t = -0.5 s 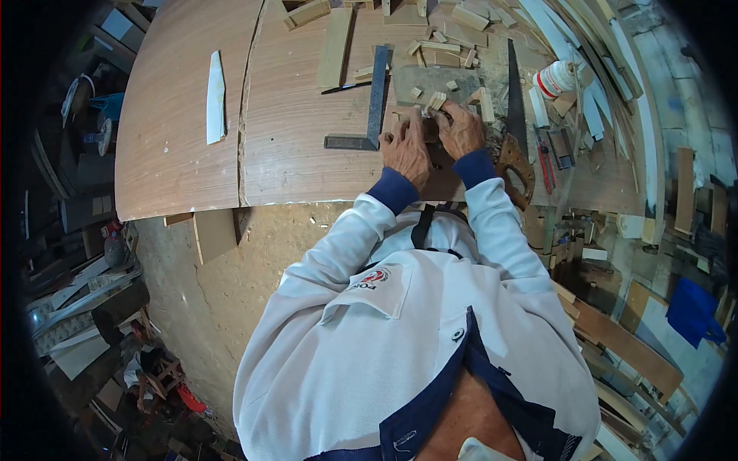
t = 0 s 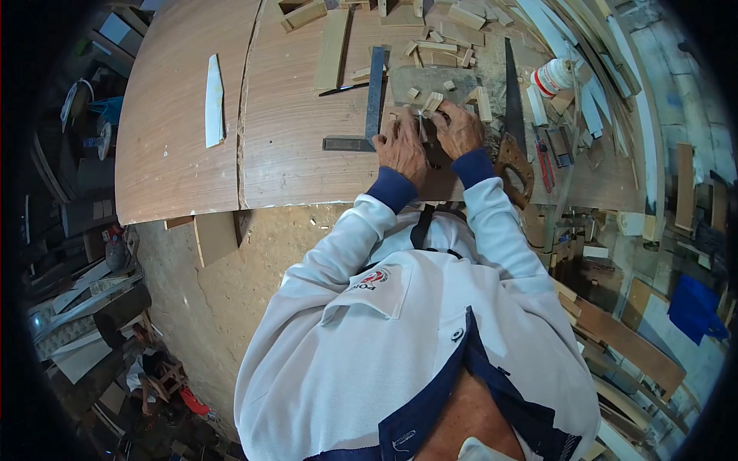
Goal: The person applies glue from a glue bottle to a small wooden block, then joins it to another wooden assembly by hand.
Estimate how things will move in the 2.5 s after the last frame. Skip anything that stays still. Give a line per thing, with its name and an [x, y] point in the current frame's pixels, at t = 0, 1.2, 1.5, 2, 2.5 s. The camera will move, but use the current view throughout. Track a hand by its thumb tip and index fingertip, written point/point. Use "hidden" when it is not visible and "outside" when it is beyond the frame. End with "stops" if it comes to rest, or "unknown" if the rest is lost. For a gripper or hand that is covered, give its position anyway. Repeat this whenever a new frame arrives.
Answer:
left hand: [417, 148]/[405, 107] [414, 132]/[411, 100] [413, 126]/[405, 82] [423, 116]/[414, 80] [421, 115]/[420, 101]

